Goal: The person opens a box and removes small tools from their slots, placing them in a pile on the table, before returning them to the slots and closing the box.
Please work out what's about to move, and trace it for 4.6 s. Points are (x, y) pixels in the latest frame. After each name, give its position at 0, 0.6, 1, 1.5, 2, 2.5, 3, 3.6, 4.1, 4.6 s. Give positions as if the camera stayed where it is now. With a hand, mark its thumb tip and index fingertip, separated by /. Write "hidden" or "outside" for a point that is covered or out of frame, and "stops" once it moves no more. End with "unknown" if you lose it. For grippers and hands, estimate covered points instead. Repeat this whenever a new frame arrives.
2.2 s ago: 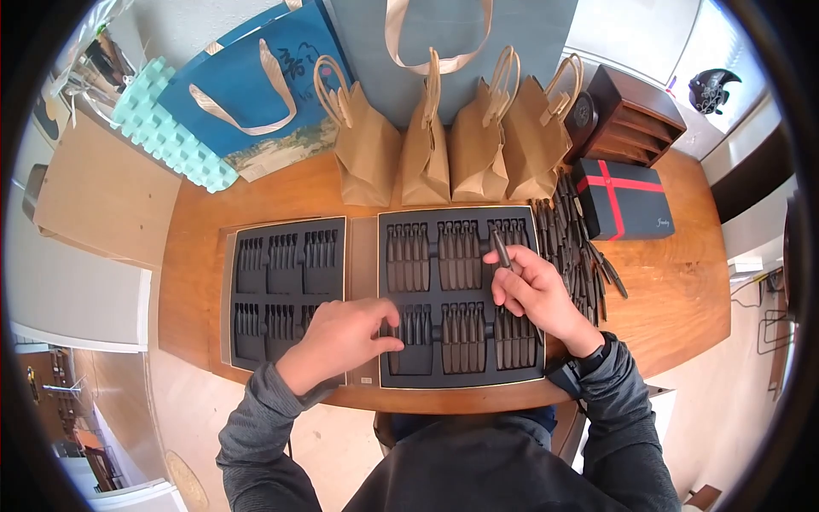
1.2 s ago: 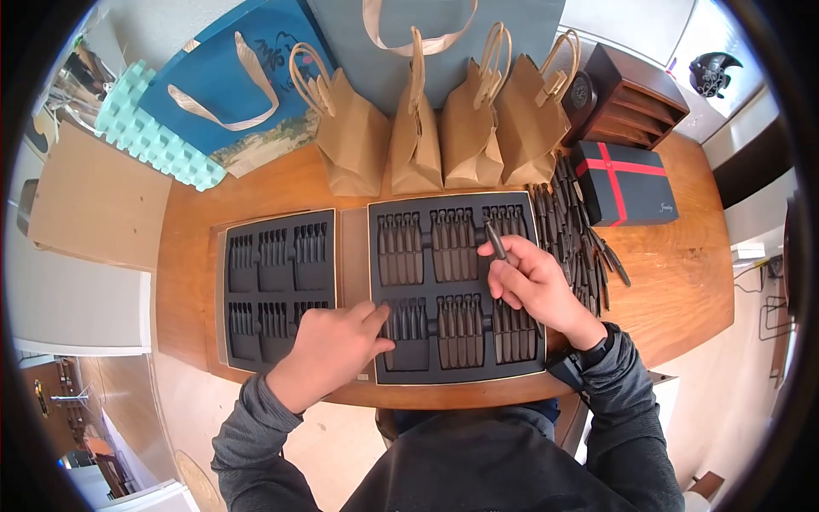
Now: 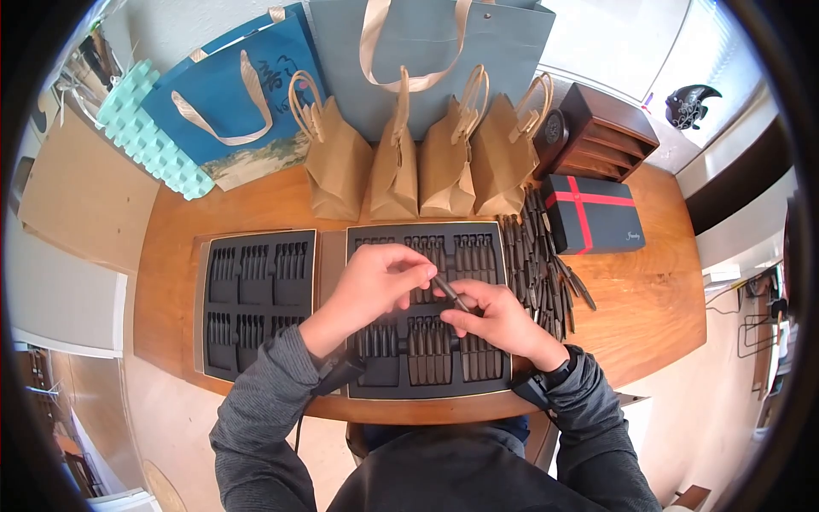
slim dark brown tool: (450, 294) (366, 337) (366, 353) stops
left hand: (428, 269)/(430, 270) (362, 310)/(368, 314) (366, 325)/(370, 318) (366, 349)/(368, 331) (367, 371)/(362, 335) (366, 368)/(361, 337) (379, 307)/(378, 300) (374, 248)/(382, 257) (380, 255)/(388, 263) (386, 263)/(397, 269)
right hand: (443, 317)/(435, 294) (446, 313)/(437, 292) (446, 313)/(437, 294) (446, 312)/(437, 295) (447, 312)/(436, 295) (448, 311)/(437, 297) (508, 275)/(499, 264) (519, 258)/(534, 238) (517, 245)/(528, 227) (524, 247)/(520, 215)

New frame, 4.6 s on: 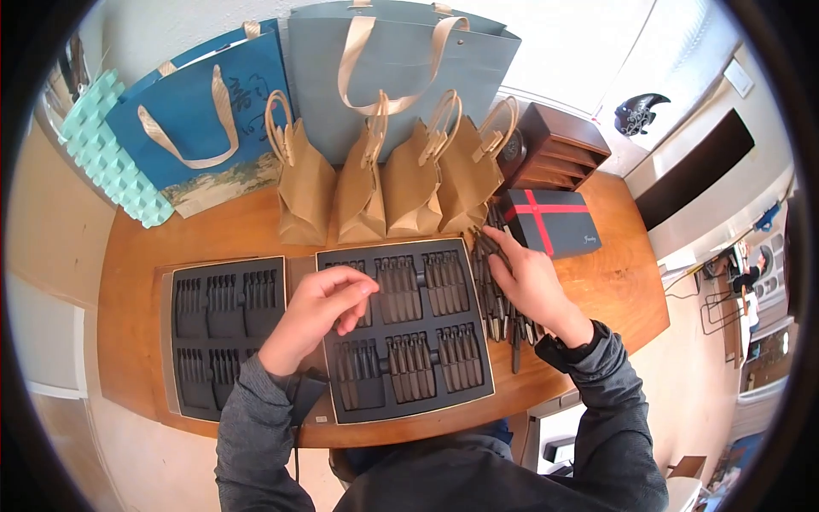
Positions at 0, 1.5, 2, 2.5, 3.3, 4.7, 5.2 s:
slim dark brown tool: hidden (384, 338) (355, 346) (354, 351) (358, 360) (368, 372) (371, 371)
slim dark brown tool: hidden (399, 332) (375, 343) (376, 342) (385, 345) stops
left hand: (366, 285)/(376, 291) (376, 300)/(381, 295) (363, 329)/(365, 323) (352, 323)/(357, 325) (360, 342)/(361, 341) (359, 345)/(355, 334) (354, 345)/(359, 339)
right hand: (493, 259)/(487, 229) (398, 329)/(381, 291) (391, 353)/(379, 332) (397, 355)/(389, 336) (402, 355)/(398, 341) (392, 361)/(373, 316) (393, 362)/(375, 316)

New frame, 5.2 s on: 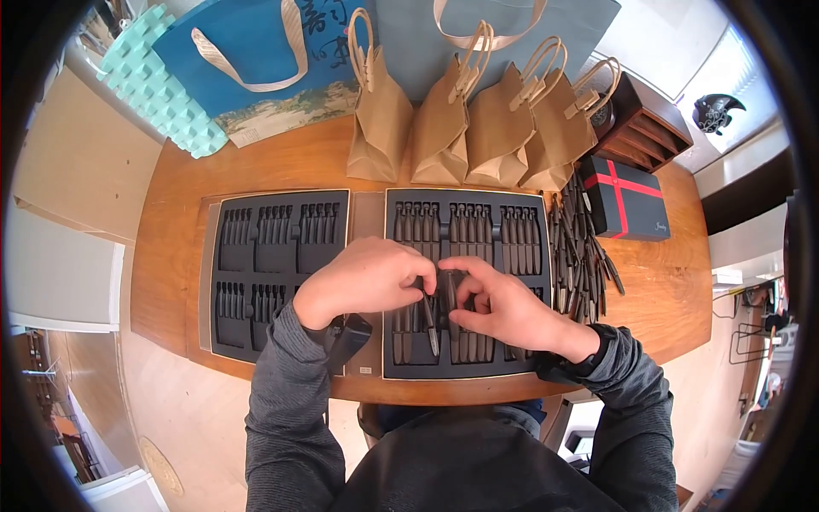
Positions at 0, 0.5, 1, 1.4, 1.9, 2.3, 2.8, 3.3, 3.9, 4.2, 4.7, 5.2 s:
slim dark brown tool: (450, 293) (451, 294) (451, 295) (449, 296) (456, 296) (444, 301) (432, 319) (428, 329) (423, 330) (424, 331) stops
left hand: (416, 295)/(422, 288) (416, 298)/(421, 292) (413, 297)/(419, 292) (418, 295)/(420, 289) (417, 290)/(418, 288) (419, 304)/(420, 294) (411, 304)/(415, 280) (416, 291)/(422, 265) (409, 218)/(409, 218) stops
right hand: (457, 320)/(445, 266) (458, 320)/(445, 266) (457, 321)/(444, 269) (456, 323)/(444, 269) (460, 322)/(447, 269) (451, 326)/(440, 272) (440, 336)/(428, 289) (436, 336)/(432, 289) (437, 340)/(428, 314) (437, 339)/(429, 316) (450, 343)/(425, 315) (452, 342)/(416, 315)

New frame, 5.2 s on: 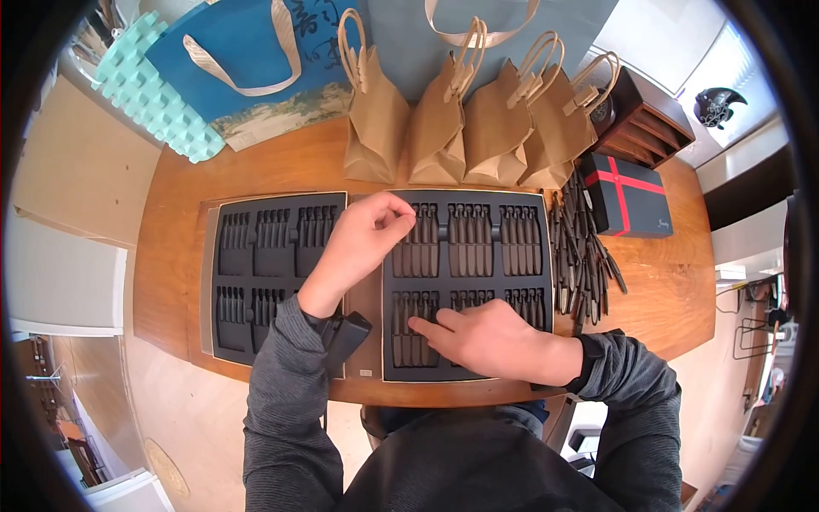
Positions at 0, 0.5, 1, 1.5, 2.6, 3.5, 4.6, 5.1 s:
slim dark brown tool: hidden hidden hidden hidden (460, 240) (448, 319) (435, 332) (445, 339)
left hand: (410, 221)/(408, 219) (410, 221)/(408, 220) (409, 221)/(410, 219) (417, 221)/(417, 220) (448, 282)/(451, 291) (413, 204)/(422, 223) stops
right hand: (451, 344)/(415, 318) (439, 344)/(415, 316) (454, 342)/(430, 320) (448, 339)/(417, 315) (467, 182)/(443, 194) (447, 303)/(444, 292) (470, 354)/(444, 325) (463, 352)/(438, 321)

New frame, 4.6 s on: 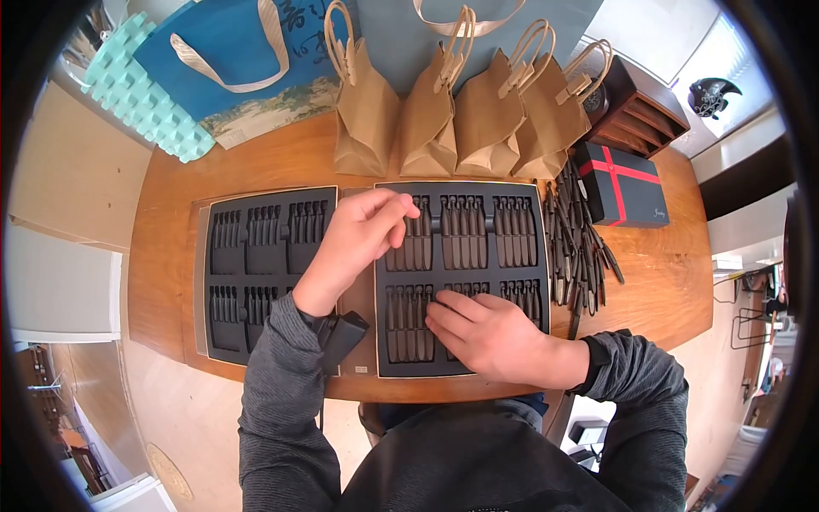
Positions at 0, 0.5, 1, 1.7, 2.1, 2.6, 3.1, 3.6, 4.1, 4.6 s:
right hand: (465, 347)/(438, 319) (458, 346)/(431, 315) (448, 352)/(423, 323) (465, 339)/(440, 317) (567, 293)/(563, 285) (590, 289)/(590, 283) (562, 314)/(571, 315) (543, 321)/(553, 325) (562, 275)/(589, 237) (578, 268)/(587, 234)

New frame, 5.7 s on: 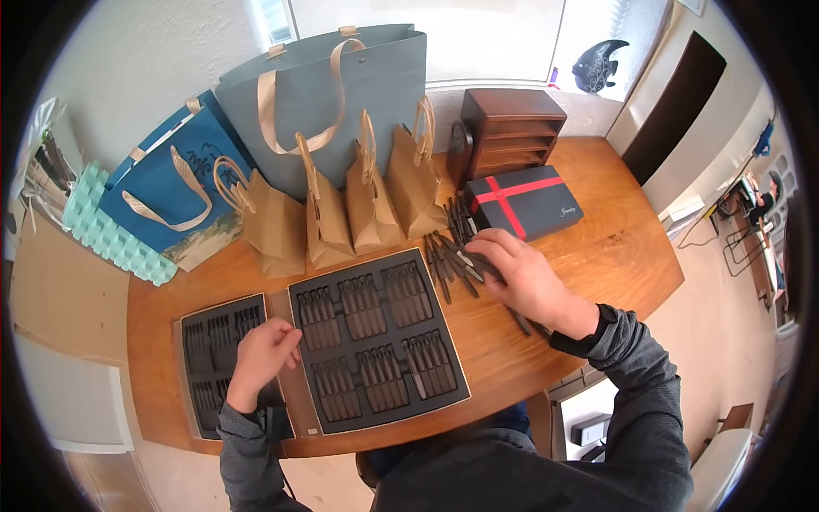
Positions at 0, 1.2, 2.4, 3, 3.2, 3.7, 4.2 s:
large bunch of dark tools: (494, 266) (376, 331) stops
small bunch of dark tools: (527, 321) (517, 299) (479, 285) (391, 350) stops
left hand: (297, 333)/(294, 342) (293, 310)/(294, 318) (301, 286)/(305, 295) stops
right hand: (491, 277)/(471, 249) (520, 319)/(517, 290) (485, 300)/(471, 276) (385, 328)/(369, 304) (425, 277)/(423, 255) (437, 262)/(440, 236) (453, 251)/(455, 230)

